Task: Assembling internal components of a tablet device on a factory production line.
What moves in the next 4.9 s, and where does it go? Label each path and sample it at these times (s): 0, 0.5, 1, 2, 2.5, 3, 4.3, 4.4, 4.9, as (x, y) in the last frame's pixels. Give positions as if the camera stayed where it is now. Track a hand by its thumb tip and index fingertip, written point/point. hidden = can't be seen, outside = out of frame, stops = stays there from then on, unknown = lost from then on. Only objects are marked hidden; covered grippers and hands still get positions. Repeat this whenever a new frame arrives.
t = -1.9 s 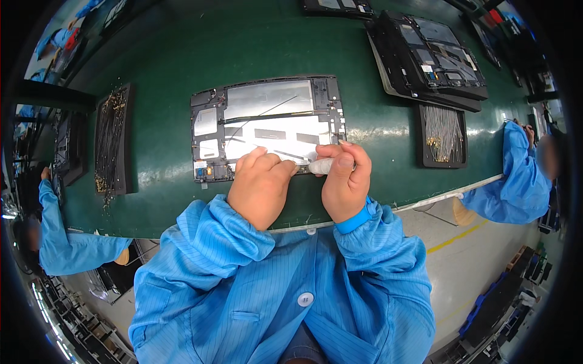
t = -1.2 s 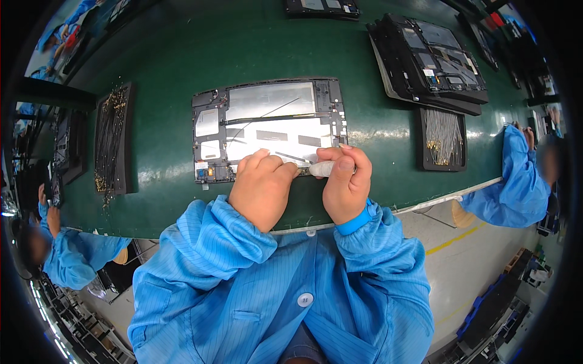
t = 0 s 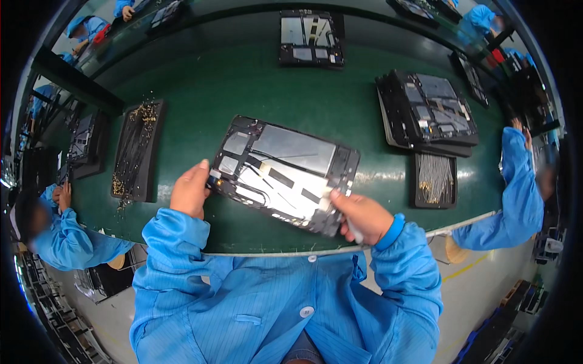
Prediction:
open tablet chassis on foam pad: (283, 175) (244, 115) (189, 61) (157, 62) stops
open tablet chassis on foam pad: (310, 38) (310, 38) (310, 38) (274, 24) (280, 176) stops
white wrapped pressing tool: (355, 231) (309, 170) hidden hidden hidden hidden (286, 252) (284, 254) (287, 240)
left hand: (207, 164)/(207, 164) (226, 132)/(239, 138) (195, 69)/(207, 65) (230, 49)/(236, 52) (182, 145)/(182, 147) (139, 147)/(133, 148) (245, 250)/(248, 241) (250, 254)/(254, 245) (240, 224)/(242, 215)
right hand: (337, 189)/(334, 205) (305, 171)/(311, 174) (343, 182)/(346, 180) (342, 179)/(347, 169) (355, 162)/(361, 154) (344, 192)/(346, 184) (267, 253)/(267, 254) (264, 254)/(265, 259) (282, 202)/(278, 200)

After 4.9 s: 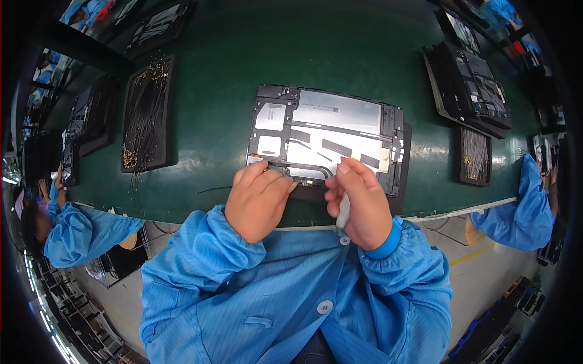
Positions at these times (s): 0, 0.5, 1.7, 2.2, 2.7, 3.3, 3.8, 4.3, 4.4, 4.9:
white wrapped pressing tool: (343, 211) (322, 178) (325, 166) (336, 157) (342, 154) hidden hidden hidden hidden hidden
thin black antenna cable: (228, 187) (228, 188) (253, 178) (280, 195) (281, 196) hidden hidden hidden hidden hidden
thin gray antenna cable: hidden hidden hidden hidden hidden hidden hidden hidden (463, 163) (314, 199)
left hand: (285, 192)/(290, 182) (284, 190)/(287, 180) (243, 170)/(248, 176) (278, 218)/(279, 208) (280, 224)/(282, 216) (270, 204)/(276, 202) (260, 195)/(265, 204) (242, 180)/(258, 194) (247, 180)/(260, 195) (341, 252)/(354, 238)
right hand: (343, 167)/(331, 165) (338, 169)/(336, 154) (346, 141)/(334, 134) (361, 125)/(347, 121) (351, 108)/(340, 109) (279, 165)/(278, 162) (277, 161)/(276, 155) (466, 167)/(465, 169) (465, 167)/(463, 170) (375, 250)/(364, 253)

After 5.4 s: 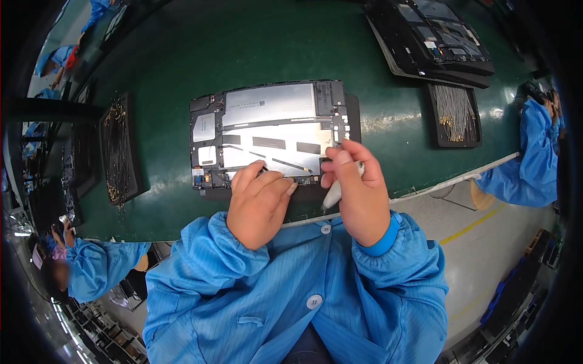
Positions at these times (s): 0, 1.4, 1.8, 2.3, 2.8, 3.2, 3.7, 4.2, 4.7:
open tablet chassis on foam pad: (270, 136) (270, 136) (267, 148) (233, 69) (141, 45) stops
open tablet chassis on foam pad: outside outside outside outside outside outside (273, 102) (271, 110) (271, 110)
white wrapped pressing tool: (334, 193) (377, 173) (362, 197) hidden hidden hidden hidden hidden hidden
thin gray antenna cable: (261, 166) (246, 152) (241, 160) hidden hidden hidden hidden hidden hidden
left hand: (284, 189)/(288, 181) (208, 159)/(196, 146) (183, 157)/(189, 150) (204, 90)/(215, 90) (200, 14)/(214, 38) (230, 0)/(235, 7) (209, 91)/(215, 103) (128, 148)/(127, 155) (124, 139)/(123, 142)
right hand: (343, 155)/(336, 144) (376, 135)/(376, 128) (337, 146)/(329, 166) (319, 129)/(327, 119) (370, 142)/(371, 132) (370, 144)/(371, 134) (384, 125)/(393, 112) (385, 119)/(391, 110) (397, 107)/(404, 101)

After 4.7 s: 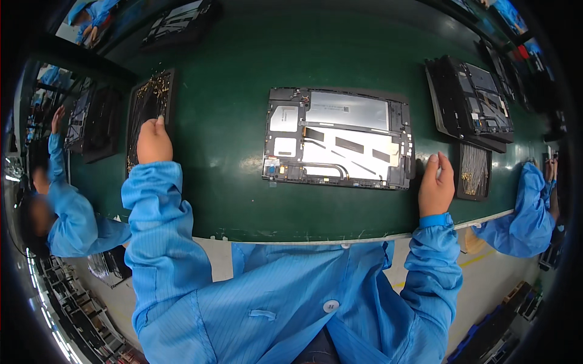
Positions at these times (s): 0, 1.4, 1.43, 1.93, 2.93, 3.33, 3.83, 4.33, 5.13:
white wrapped pressing tool: hidden (349, 194) (346, 188) (334, 177) (333, 164) (333, 163) (308, 150) hidden hidden
thin black antenna cable: (159, 114) (242, 191) (242, 190) (243, 189) (244, 194) (293, 197) (314, 189) hidden hidden
left hand: (161, 117)/(158, 120) (303, 189)/(306, 181) (303, 188)/(306, 180) (303, 186)/(306, 177) (266, 185)/(276, 190) (293, 208)/(296, 205) (299, 188)/(305, 190) (267, 173)/(286, 181) (296, 207)/(293, 195)
right hand: (433, 158)/(437, 153) (354, 164)/(344, 162) (360, 158)/(351, 153) (349, 167)/(351, 152) (344, 140)/(336, 139) (352, 138)/(342, 129) (298, 152)/(299, 138) (421, 143)/(419, 140) (469, 201)/(463, 204)

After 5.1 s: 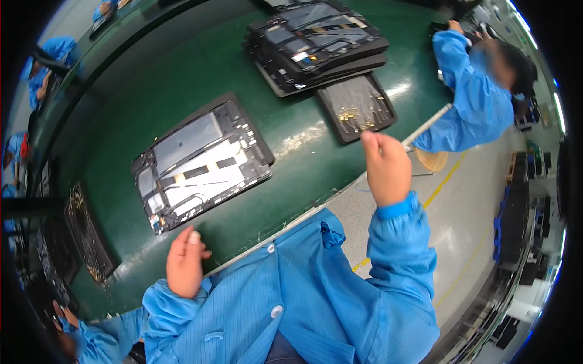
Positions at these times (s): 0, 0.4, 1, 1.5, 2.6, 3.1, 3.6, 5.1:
open tablet chassis on foam pad: (202, 167) (202, 167) (202, 167) (202, 167) (202, 167) (202, 150) (129, 121) (85, 128)
open tablet chassis on foam pad: outside outside outside outside outside outside outside (193, 75)
white wrapped pressing tool: hidden (278, 241) (261, 178) (250, 179) (290, 161) (288, 186) hidden hidden
thin gray antenna cable: (364, 127) (251, 255) (196, 184) (197, 184) hidden hidden hidden hidden
left hand: (196, 240)/(194, 231) (248, 262)/(245, 250) (230, 198)/(228, 192) (232, 199)/(230, 193) (143, 198)/(141, 196) (141, 199)/(152, 193) (117, 135)/(127, 130) (101, 147)/(104, 126)
right hand: (363, 140)/(365, 145) (257, 258)/(262, 256) (268, 146)/(265, 140) (261, 158)/(257, 156) (271, 168)/(281, 135) (259, 152)/(273, 148) (310, 178)/(303, 167) (315, 182)/(308, 169)

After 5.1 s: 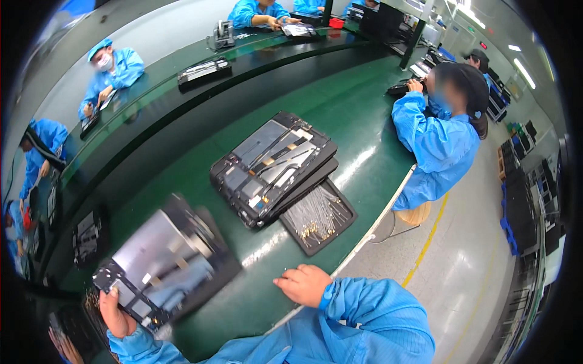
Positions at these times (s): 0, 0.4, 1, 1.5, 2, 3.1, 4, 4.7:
open tablet chassis on foam pad: (164, 266) (200, 329) (182, 311) stops
white wrapped pressing tool: hidden hidden hidden (219, 346) hidden (202, 329) (194, 333) (195, 316)
thin black antenna cable: hidden hidden hidden (108, 337) outside (172, 357) (171, 355) (179, 343)
left hand: (114, 291)/(110, 272) (155, 327)/(152, 312) (125, 323)/(121, 321) (110, 339)/(112, 342) outside (198, 340)/(192, 336) (198, 341)/(193, 335) (169, 341)/(173, 340)
right hand: (288, 289)/(278, 282) (273, 286)/(270, 278) (237, 281)/(244, 266) (208, 352)/(210, 344) (203, 352)/(203, 342) (191, 317)/(192, 300) (192, 326)/(191, 316) (184, 299)/(188, 290)

